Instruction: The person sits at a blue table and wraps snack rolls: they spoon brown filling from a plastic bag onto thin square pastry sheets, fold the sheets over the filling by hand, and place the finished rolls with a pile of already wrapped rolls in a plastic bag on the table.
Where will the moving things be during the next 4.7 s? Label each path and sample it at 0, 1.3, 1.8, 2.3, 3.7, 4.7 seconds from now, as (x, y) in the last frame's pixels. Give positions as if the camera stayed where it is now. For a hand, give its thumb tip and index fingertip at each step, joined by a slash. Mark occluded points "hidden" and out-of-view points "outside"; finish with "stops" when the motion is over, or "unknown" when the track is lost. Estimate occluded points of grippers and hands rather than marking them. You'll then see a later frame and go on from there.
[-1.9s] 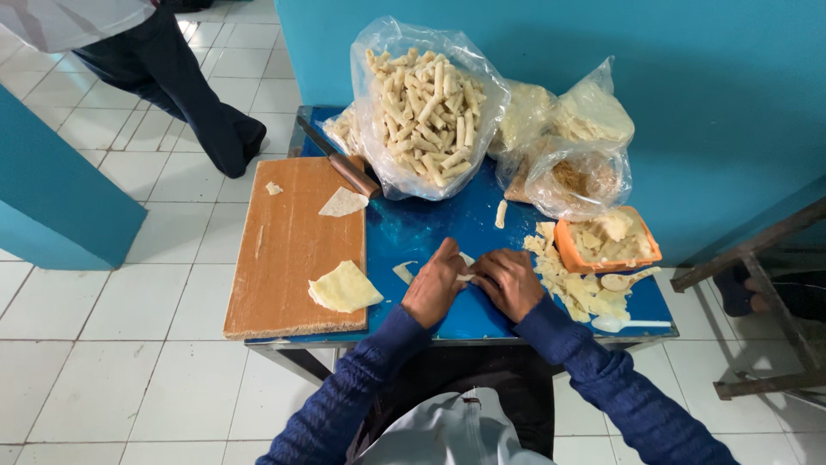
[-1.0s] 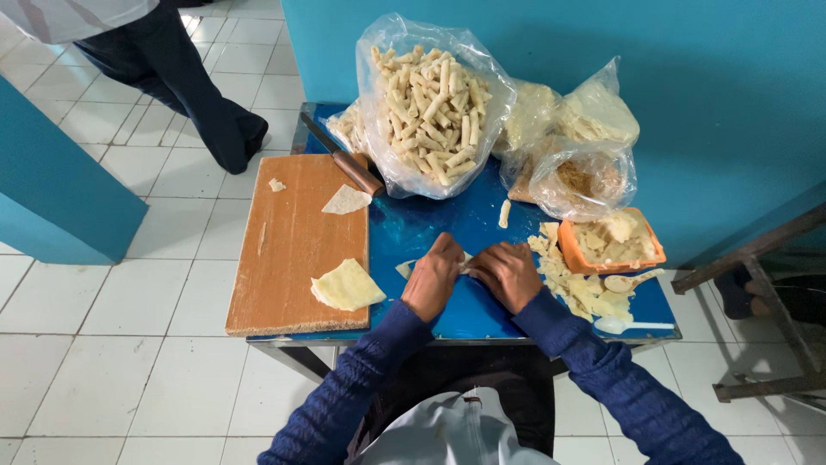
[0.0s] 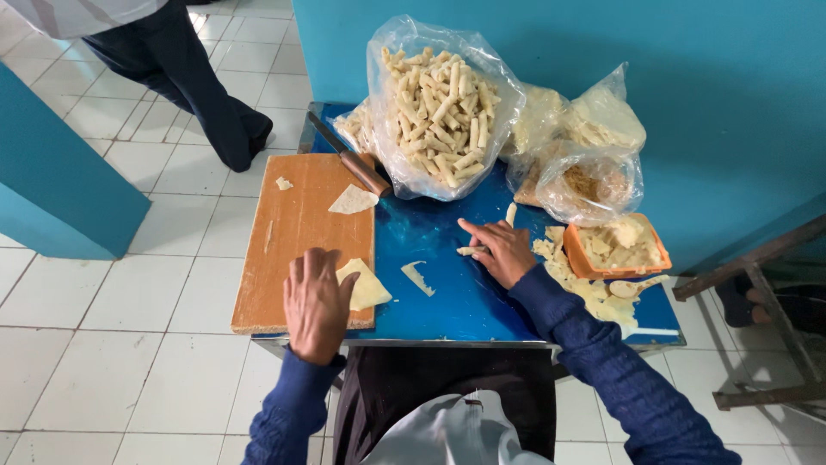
wrapped snack roll: (470, 251) (497, 228) hidden hidden hidden hidden
stack of thin pastry sheets: (364, 285) (372, 284) (455, 272) (455, 276) (446, 286) (435, 292)
left hand: (357, 275)/(338, 253) (363, 281)/(351, 272) (443, 276)/(449, 257) (458, 290)/(458, 270) (446, 294)/(444, 274) (431, 289)/(428, 279)
right hand: (475, 253)/(459, 220) (498, 228)/(491, 221) (470, 232)/(466, 227) (471, 288)/(467, 281) (456, 300)/(460, 285) (528, 238)/(527, 236)

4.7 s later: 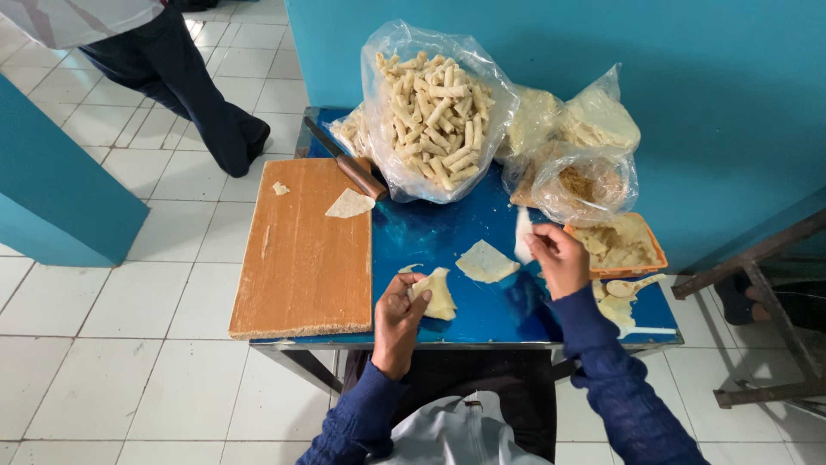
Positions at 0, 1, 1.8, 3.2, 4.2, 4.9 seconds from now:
stack of thin pastry sheets: (434, 294) (441, 292) (430, 295) (484, 273) stops
pastry sheet wrapper: hidden hidden hidden (458, 316) (426, 301) (477, 312)
left hand: (430, 291)/(426, 281) (441, 299)/(441, 271) (417, 304)/(418, 270) (440, 300)/(430, 285) (415, 300)/(411, 287) (452, 309)/(450, 296)
right hand: (525, 239)/(524, 237) (453, 305)/(455, 287) (489, 287)/(483, 280) (480, 304)/(475, 302) (486, 303)/(480, 295) (493, 303)/(500, 299)

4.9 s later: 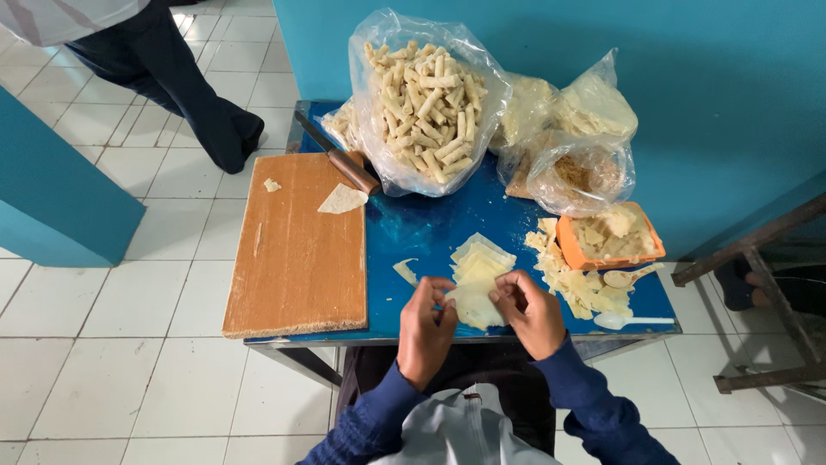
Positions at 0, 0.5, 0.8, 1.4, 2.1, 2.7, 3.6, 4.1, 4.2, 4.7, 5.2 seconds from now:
left hand: (450, 302)/(448, 290) (462, 304)/(462, 280) (485, 325)/(481, 292) (484, 323)/(477, 297) (484, 324)/(479, 294) (485, 323)/(477, 293) (484, 323)/(475, 294) (487, 333)/(472, 302) (487, 332)/(472, 301) (487, 332)/(470, 298) (487, 331)/(468, 295)
right hand: (491, 295)/(498, 291) (486, 285)/(497, 272) (508, 277)/(507, 267) (627, 282)/(616, 249) (608, 266)/(609, 249) (611, 267)/(592, 240) (524, 294)/(483, 274) (522, 273)/(482, 253) (526, 269)/(493, 247) (644, 259)/(620, 252) (634, 253)/(611, 242)

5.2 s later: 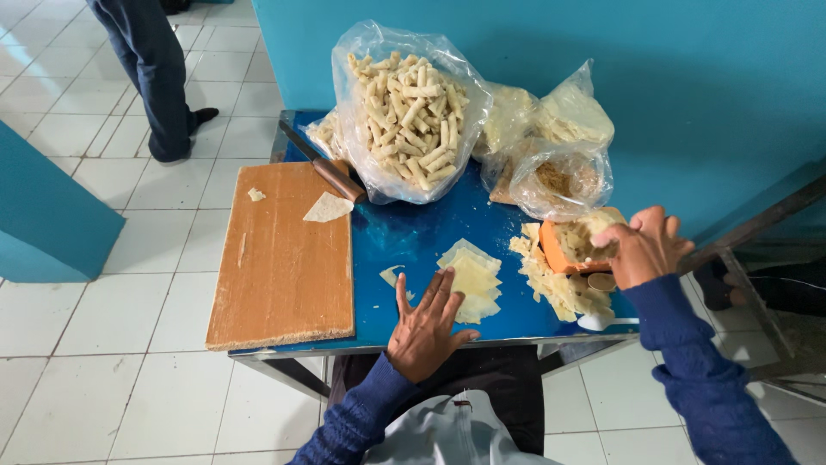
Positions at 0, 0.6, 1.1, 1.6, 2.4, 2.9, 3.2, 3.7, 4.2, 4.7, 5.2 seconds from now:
small white plastic spoon: hidden hidden hidden hidden hidden hidden hidden (571, 196) (566, 192) (567, 189) (560, 181)
left hand: (475, 337)/(456, 301) (466, 308)/(450, 269) (469, 305)/(450, 267) (469, 307)/(450, 269) (468, 303)/(451, 267) (468, 304)/(450, 269) (467, 303)/(451, 268) (464, 296)/(448, 266) (461, 297)/(447, 269) (459, 297)/(446, 268) (452, 296)/(444, 271)
right hand: (616, 256)/(593, 245) (508, 282)/(469, 262) (518, 255)/(479, 246) (515, 248)/(460, 240) (515, 251)/(482, 237) (496, 235)/(479, 233) (515, 268)/(479, 252) (570, 198)/(575, 190) (574, 180)/(572, 182) (571, 179)/(569, 180) (564, 171)/(565, 169)

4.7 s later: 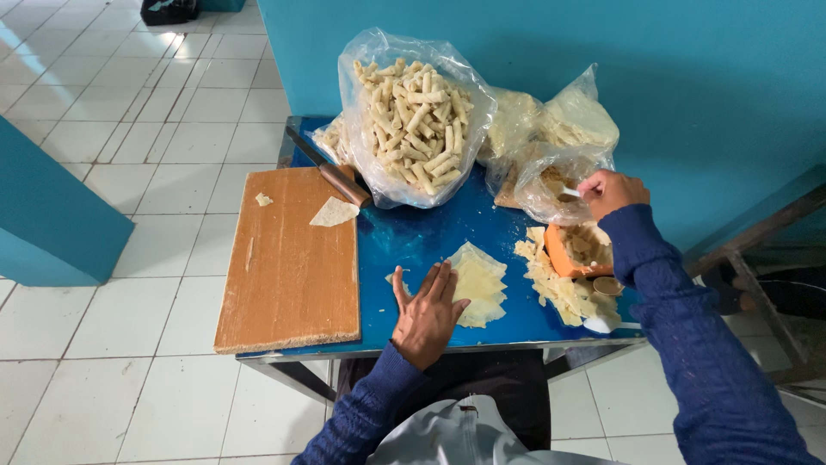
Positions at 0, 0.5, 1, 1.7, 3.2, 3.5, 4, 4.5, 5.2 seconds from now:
small white plastic spoon: (572, 192) (565, 185) (583, 203) (556, 254) (574, 199) (563, 199) stops
left hand: (464, 301)/(451, 272) (457, 299)/(449, 275) (454, 312)/(438, 307) (449, 314)/(443, 306) (466, 328)/(463, 299) (464, 323)/(464, 301) (464, 324)/(463, 299) (469, 330)/(467, 301) (465, 300)/(466, 297)
right hand: (576, 183)/(574, 183) (569, 175)/(570, 173) (601, 209)/(599, 203) (581, 265)/(578, 259) (594, 212)/(588, 199) (528, 306)/(517, 290) (510, 311)/(502, 302) (490, 328)/(490, 299) (486, 302)/(483, 293)

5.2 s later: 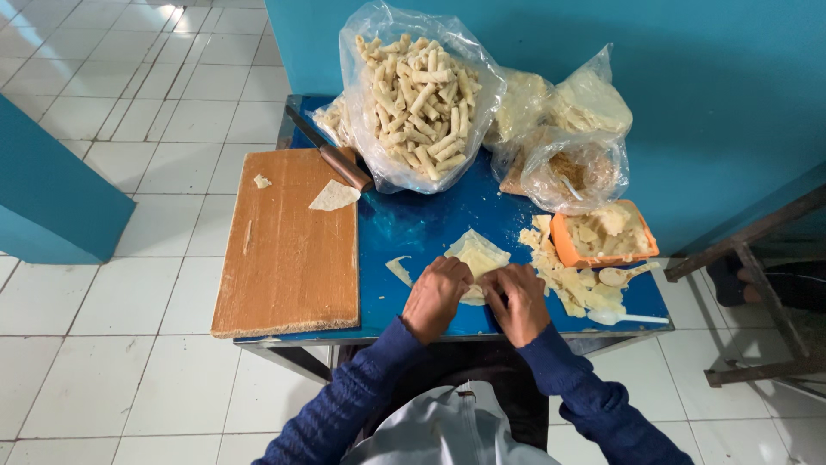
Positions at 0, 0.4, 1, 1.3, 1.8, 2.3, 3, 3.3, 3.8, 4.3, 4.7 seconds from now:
pastry sheet wrapper: (474, 291) (470, 296) (473, 286) (473, 286) (473, 283) (478, 263) (492, 234) (446, 86) hidden hidden hidden
left hand: (466, 287)/(467, 284) (468, 305)/(467, 291) (471, 289)/(466, 284) (469, 287)/(466, 282) (471, 288)/(466, 280) (469, 298)/(467, 283) (482, 321)/(483, 289) (485, 321)/(488, 291) (463, 299)/(452, 281) (456, 290)/(450, 280) (450, 298)/(455, 287)
right hand: (488, 289)/(485, 280) (482, 301)/(482, 290) (482, 289)/(479, 283) (476, 294)/(482, 285) (481, 286)/(485, 281) (504, 279)/(476, 253) (497, 239)/(504, 198) (468, 88)/(478, 53) (583, 160)/(577, 162) (597, 173)/(599, 175) (588, 176)/(587, 173)

